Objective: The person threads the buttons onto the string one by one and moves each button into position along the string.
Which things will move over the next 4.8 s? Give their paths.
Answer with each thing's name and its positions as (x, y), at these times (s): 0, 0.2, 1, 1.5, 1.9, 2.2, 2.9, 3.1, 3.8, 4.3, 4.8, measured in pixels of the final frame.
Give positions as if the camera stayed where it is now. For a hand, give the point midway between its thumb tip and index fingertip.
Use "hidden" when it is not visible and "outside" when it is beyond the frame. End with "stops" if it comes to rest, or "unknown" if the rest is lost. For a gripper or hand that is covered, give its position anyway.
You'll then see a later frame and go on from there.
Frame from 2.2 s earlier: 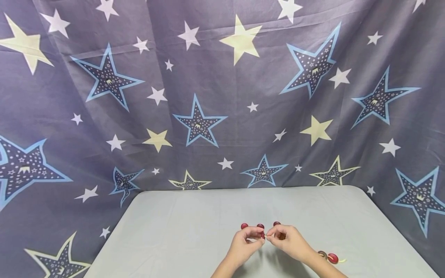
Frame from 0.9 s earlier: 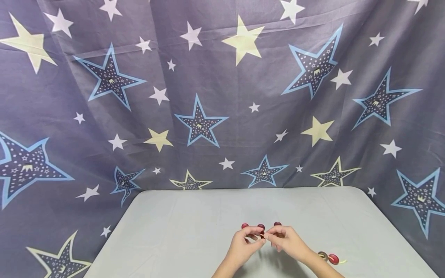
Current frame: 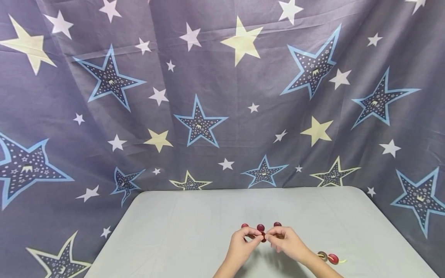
dark red button: (264, 237) (262, 238) (262, 239) (263, 240) (264, 240) (265, 241) (269, 243) (270, 243) (274, 244) (276, 245) (280, 245)
yellow string: (264, 236) (262, 236) (261, 238) (261, 238) (261, 238) (263, 239) (265, 241) (265, 241) (267, 242) (270, 243) (273, 243)
left hand: (257, 234) (256, 235) (256, 237) (255, 237) (254, 237) (253, 237) (253, 237) stops
right hand: (261, 236) (260, 239) (257, 238) (258, 239) (260, 239) (262, 240) (265, 244) (266, 244) (269, 244) (271, 244) (274, 245)

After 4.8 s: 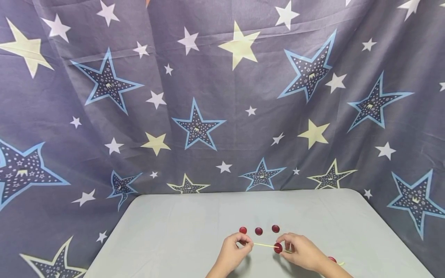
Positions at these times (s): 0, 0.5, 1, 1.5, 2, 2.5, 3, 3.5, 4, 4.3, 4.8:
dark red button: (278, 248) (282, 248) (285, 249) (290, 250) (294, 250) (298, 251) (303, 253) (307, 255) (310, 255) stops
yellow string: (271, 246) (275, 246) (278, 247) (282, 248) (286, 249) (290, 249) (294, 251) stops
right hand: (272, 248) (276, 248) (280, 249) (284, 250) (288, 251) (293, 252) (297, 254) (302, 255) (305, 256) stops

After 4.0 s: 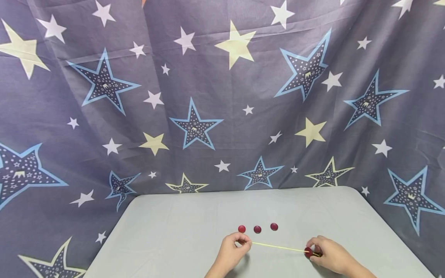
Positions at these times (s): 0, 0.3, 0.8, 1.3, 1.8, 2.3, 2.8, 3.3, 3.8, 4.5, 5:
yellow string: (294, 249) (295, 250) (295, 250) (294, 251) (293, 251) (288, 250) (280, 249) (266, 246) (262, 244) stops
right hand: (303, 253) (305, 254) (305, 254) (303, 251) (293, 244) (284, 242) (275, 241) (265, 242) (257, 243) stops

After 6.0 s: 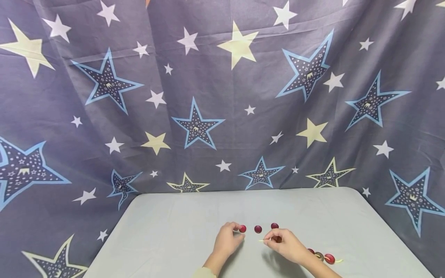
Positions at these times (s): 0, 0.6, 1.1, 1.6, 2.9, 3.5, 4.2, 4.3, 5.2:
bright red button: (242, 229) (242, 229) (242, 229) (242, 227) (240, 228) (238, 228) (243, 232) (244, 232) (254, 237)
left hand: (238, 232) (239, 230) (238, 227) (239, 227) (238, 228) (236, 230) (240, 233) (241, 233) (250, 236)

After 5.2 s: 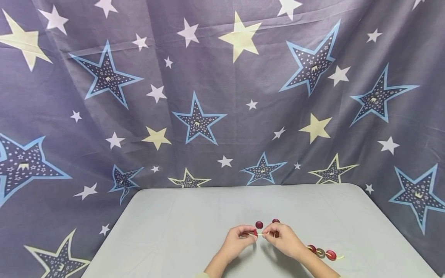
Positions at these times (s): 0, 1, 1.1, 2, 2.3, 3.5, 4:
bright red button: (255, 234) (259, 234) (259, 234) (260, 234) (261, 234) (262, 237) (263, 239)

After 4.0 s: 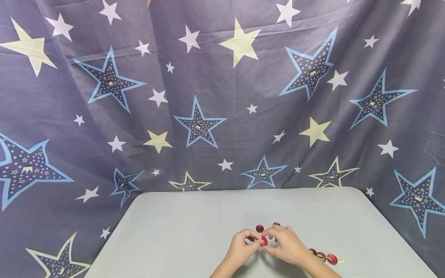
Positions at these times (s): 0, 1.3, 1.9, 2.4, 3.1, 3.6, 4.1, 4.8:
bright red button: (264, 242) (283, 250) (291, 255) (297, 256) (302, 254) (304, 253) stops
yellow string: (262, 239) (276, 247) (282, 252) (288, 255) (292, 253) stops
right hand: (258, 242) (277, 250) (285, 256) (292, 258) (295, 256) (297, 255) stops

